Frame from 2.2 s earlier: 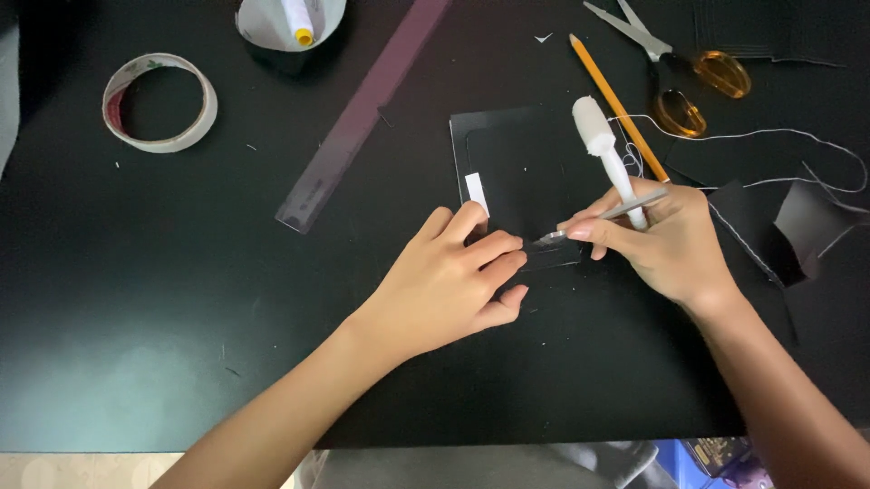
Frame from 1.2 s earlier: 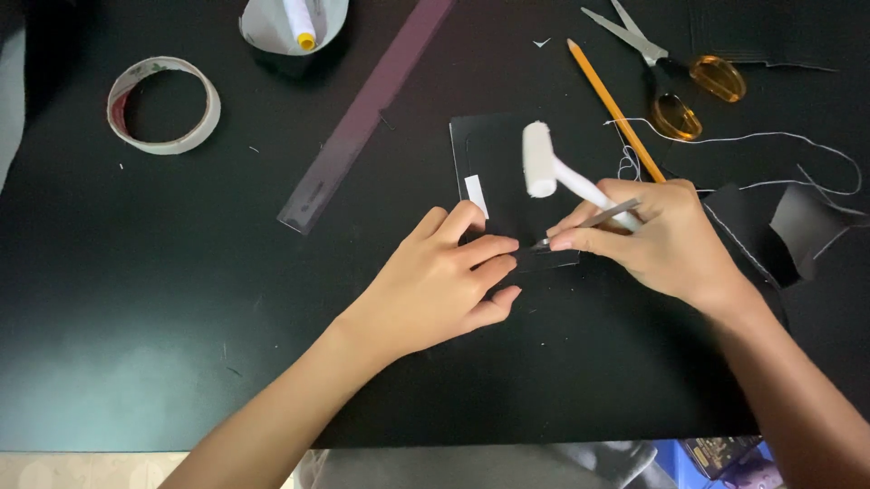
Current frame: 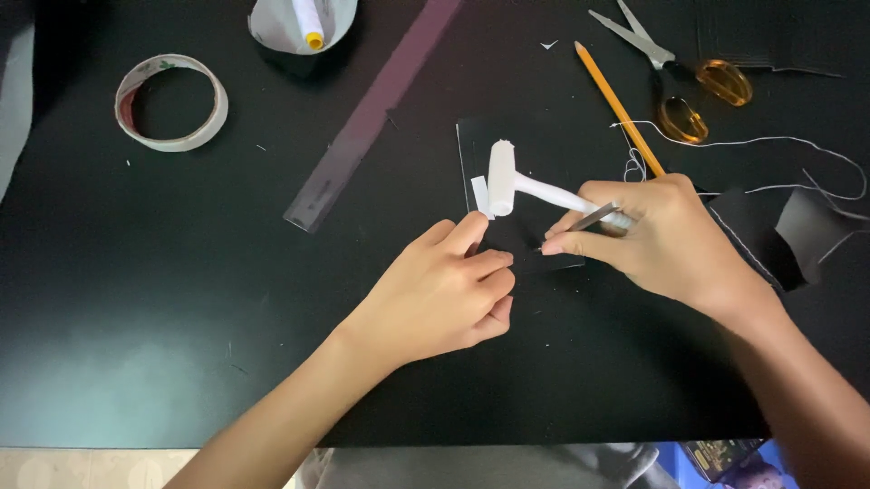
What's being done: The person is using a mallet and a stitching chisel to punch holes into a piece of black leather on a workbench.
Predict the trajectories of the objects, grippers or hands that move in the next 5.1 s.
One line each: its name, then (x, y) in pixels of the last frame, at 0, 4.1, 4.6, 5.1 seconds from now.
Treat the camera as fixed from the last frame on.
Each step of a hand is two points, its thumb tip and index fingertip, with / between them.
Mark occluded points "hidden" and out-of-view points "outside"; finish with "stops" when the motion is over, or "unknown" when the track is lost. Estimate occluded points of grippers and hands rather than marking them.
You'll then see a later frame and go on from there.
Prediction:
white mallet: (523, 183) (863, 159) (811, 203) (733, 223)
left hand: (505, 285)/(483, 293) (566, 239)/(543, 245) (568, 240)/(544, 248) (568, 240)/(550, 243)
right hand: (551, 253)/(555, 245) (786, 290)/(774, 298) (780, 333)/(762, 305) (799, 283)/(746, 283)

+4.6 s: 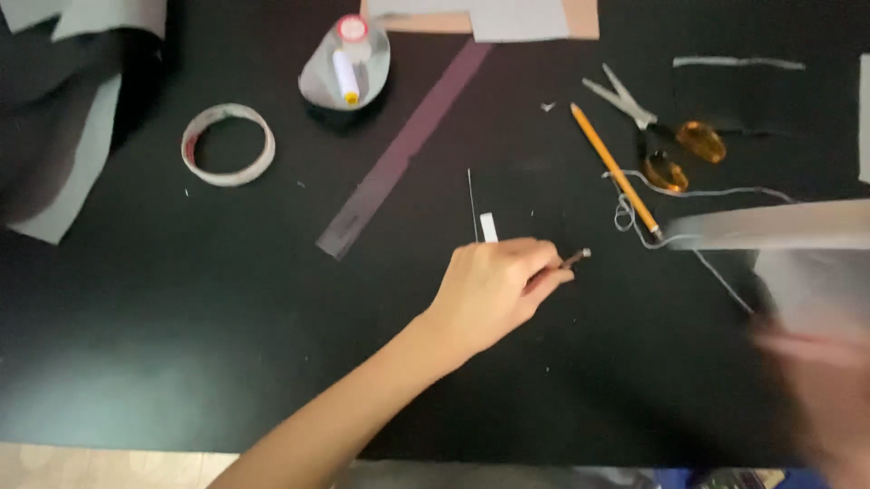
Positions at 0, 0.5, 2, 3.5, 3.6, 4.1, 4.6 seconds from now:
white mallet: (795, 251) (717, 265) (625, 202) (603, 215) (603, 216) (565, 247) (546, 251)
metal stitching chisel: (565, 264) (568, 265) (593, 251) (583, 251) (583, 251) (575, 259) (568, 256)
left hand: (566, 273)/(545, 280) (566, 274)/(550, 276) (495, 305)/(519, 288) (479, 295)/(505, 286) stops
right hand: (776, 375)/(757, 347) (779, 322)/(733, 321) (589, 250)/(588, 252) (578, 252)/(588, 264) (576, 253)/(578, 256) (567, 267)/(581, 268) (549, 270)/(574, 274)

